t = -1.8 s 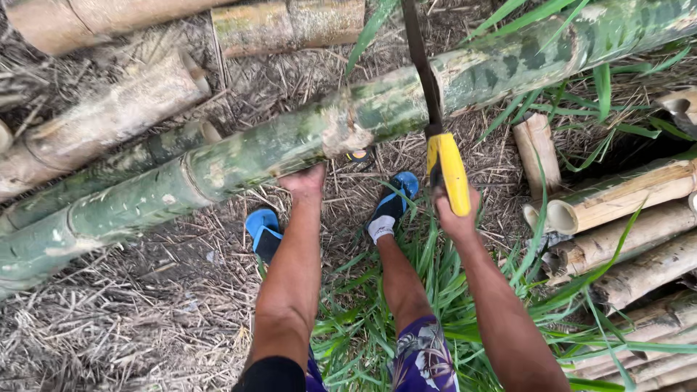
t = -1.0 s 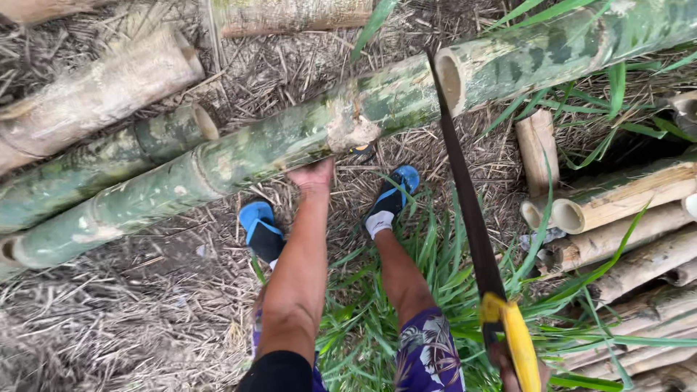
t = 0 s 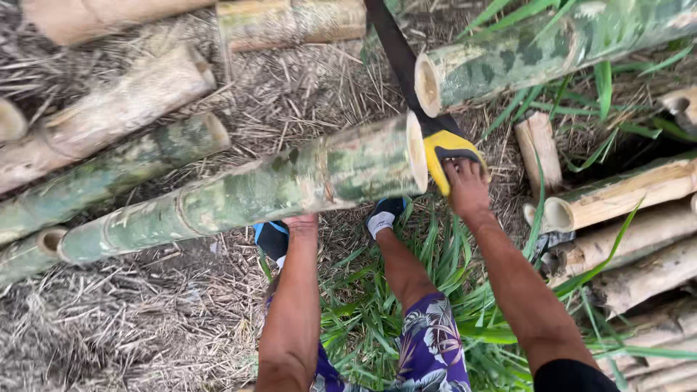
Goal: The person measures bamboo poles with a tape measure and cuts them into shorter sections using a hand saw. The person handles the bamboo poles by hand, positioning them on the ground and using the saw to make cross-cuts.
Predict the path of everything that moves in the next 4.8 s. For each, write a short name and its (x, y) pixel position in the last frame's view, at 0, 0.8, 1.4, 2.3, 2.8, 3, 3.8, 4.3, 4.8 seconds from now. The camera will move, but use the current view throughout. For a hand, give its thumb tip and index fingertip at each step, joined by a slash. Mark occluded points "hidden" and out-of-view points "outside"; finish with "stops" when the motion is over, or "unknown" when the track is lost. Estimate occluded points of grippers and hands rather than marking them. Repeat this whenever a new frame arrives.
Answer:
hand saw with yellow handle: (423, 112) (448, 148) stops
green bamboo section: (251, 194) (111, 276) outside outside outside hidden hidden hidden hidden
left hand: (269, 189)/(285, 167) (221, 224)/(242, 191) outside/(19, 350) outside outside outside/(178, 334) (405, 267)/(444, 304) (17, 223)/(53, 208) (96, 244)/(121, 228)
right hand: (459, 181)/(446, 158) (481, 224)/(475, 237) (83, 314)/(75, 305) outside (274, 384)/(166, 338) (219, 369)/(107, 295) outside/(460, 320) (401, 359)/(386, 357) (343, 311)/(338, 299)

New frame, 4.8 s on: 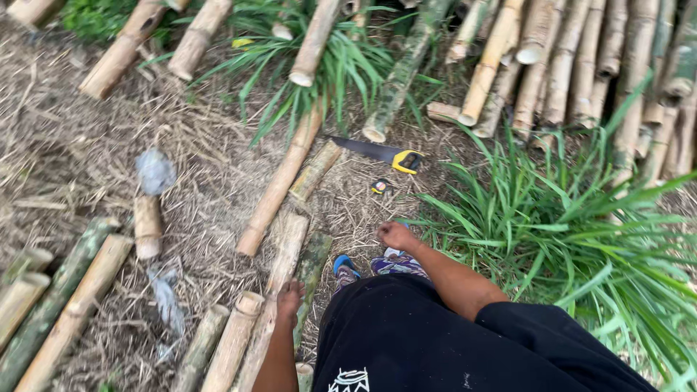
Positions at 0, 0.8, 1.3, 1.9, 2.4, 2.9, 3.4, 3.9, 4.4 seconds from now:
long tan bamboo pole with mossy green streak: (318, 38) (318, 38) (318, 38) (318, 38) (318, 38) (318, 38) (318, 38) (365, 19) (364, 13)
left hand: (297, 274)/(299, 274) (306, 262)/(306, 263) (301, 275)/(300, 276) (302, 264)/(303, 264) (286, 213)/(286, 209) (283, 197)/(285, 194) (276, 175)/(275, 173) (333, 162)/(324, 142) (342, 152)/(332, 147)
right hand: (376, 232)/(375, 233) (405, 236)/(408, 241) (400, 225)/(398, 228) (383, 197)/(381, 201) (389, 188)/(389, 191) (383, 180)/(382, 183) (349, 173)/(351, 175) (353, 136)/(353, 141) (351, 135)/(350, 142)

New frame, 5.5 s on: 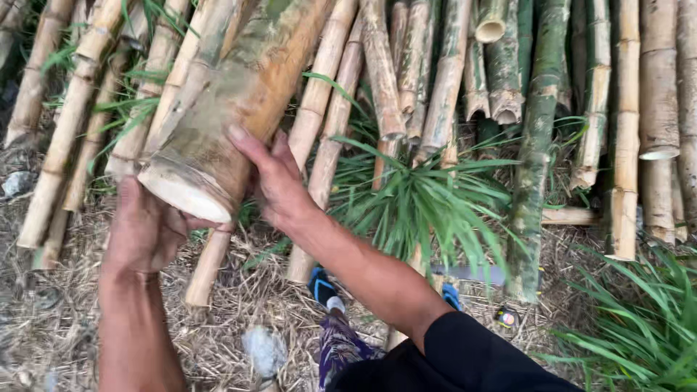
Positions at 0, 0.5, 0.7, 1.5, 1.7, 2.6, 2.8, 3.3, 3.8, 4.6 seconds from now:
long tan bamboo pole with mossy green streak: (248, 93) (337, 130) (329, 136) (311, 130) (330, 128) (458, 142) stops
slim pale speckled bamboo pole: (381, 71) (381, 71) (381, 71) (381, 71) (381, 71) (381, 71) (381, 71) (336, 100) (292, 89) (292, 89)
left hand: (123, 166)/(184, 150) (277, 277)/(266, 232) (289, 266)/(277, 219) (273, 258)/(242, 214) (297, 258)/(267, 217) (314, 260)/(313, 260) (290, 274)/(290, 271) (294, 292)/(295, 289) (262, 262)/(254, 269) (248, 266)/(240, 264)
right hand: (241, 140)/(244, 119) (281, 226)/(298, 219) (280, 245)/(296, 233) (275, 243)/(263, 246) (293, 238)/(287, 238) (404, 213)/(410, 203) (393, 208)/(407, 197) (415, 169)/(408, 170) (273, 241)/(270, 242) (294, 254)/(281, 268)

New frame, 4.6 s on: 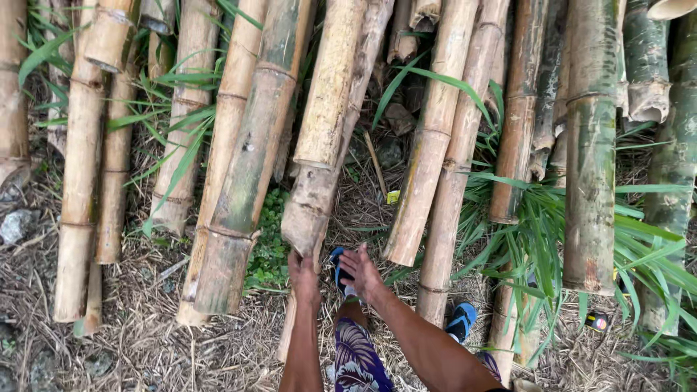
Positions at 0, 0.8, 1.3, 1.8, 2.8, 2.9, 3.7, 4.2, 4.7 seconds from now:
thick weathered tan bamboo pole: (340, 136) (369, 96) (517, 75) outside outside outside outside (633, 274) (651, 285)
left hand: (311, 252)/(299, 244) (306, 197)/(316, 200) (419, 249)/(383, 249) outside/(622, 362) (569, 313)/(552, 303) (588, 304)/(557, 283) (641, 258)/(604, 246) (541, 374)/(497, 348) (578, 353)/(520, 326)
right hand: (366, 243)/(344, 252) (352, 192)/(323, 195) (408, 216)/(374, 220) (649, 335)/(619, 338) outside outside/(682, 316) (652, 281)/(624, 267) (586, 367)/(567, 336) (562, 335)/(542, 310)

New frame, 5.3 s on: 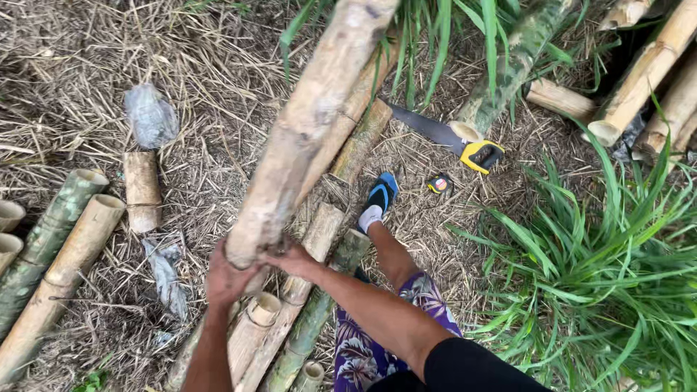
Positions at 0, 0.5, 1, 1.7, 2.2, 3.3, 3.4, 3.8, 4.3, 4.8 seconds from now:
black and yellow tape measure: (439, 184) (439, 184) (419, 181) (386, 175) (304, 271) (248, 203) (252, 198) (254, 193) (254, 210) (242, 237)
thick weathered tan bamboo pole: (308, 122) (289, 119) (301, 130) (313, 155) stops
left hand: (265, 266)/(224, 236) (240, 254)/(197, 229) (284, 194)/(239, 172) (403, 195)/(382, 153) (309, 258)/(299, 248) (244, 188)/(232, 185) (247, 184)/(232, 181) (246, 178)/(232, 182) (246, 179)/(228, 188) (217, 203)/(199, 214)
right hand: (262, 259)/(274, 240) (399, 198)/(404, 195) (452, 201)/(468, 181) (401, 172)/(394, 166) (456, 111)/(454, 102) outside outside outside (374, 7)/(374, 5) (444, 143)/(461, 134)

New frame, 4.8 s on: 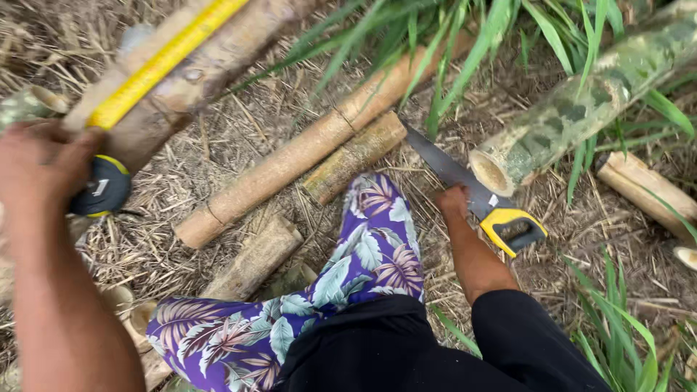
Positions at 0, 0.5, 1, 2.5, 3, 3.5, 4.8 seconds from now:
hand saw with yellow handle: (477, 196) (461, 240) (416, 190) (195, 161) (213, 152) (185, 158) (161, 137)
black and yellow tape measure: (100, 185) (105, 193) (136, 173) hidden outside (215, 243) (181, 200)
thick weathered tan bamboo pole: (185, 71) (185, 71) (185, 71) (185, 71) (185, 71) (185, 71) (215, 61)
left hand: (97, 137)/(68, 146) (102, 142)/(69, 149) (120, 127)/(96, 118) unknown
right hand: (433, 192)/(455, 189) (459, 290)/(478, 268) (423, 295)/(437, 284) (230, 213)/(246, 214) (245, 209)/(254, 204) (212, 204)/(218, 191) (206, 212)/(212, 202)

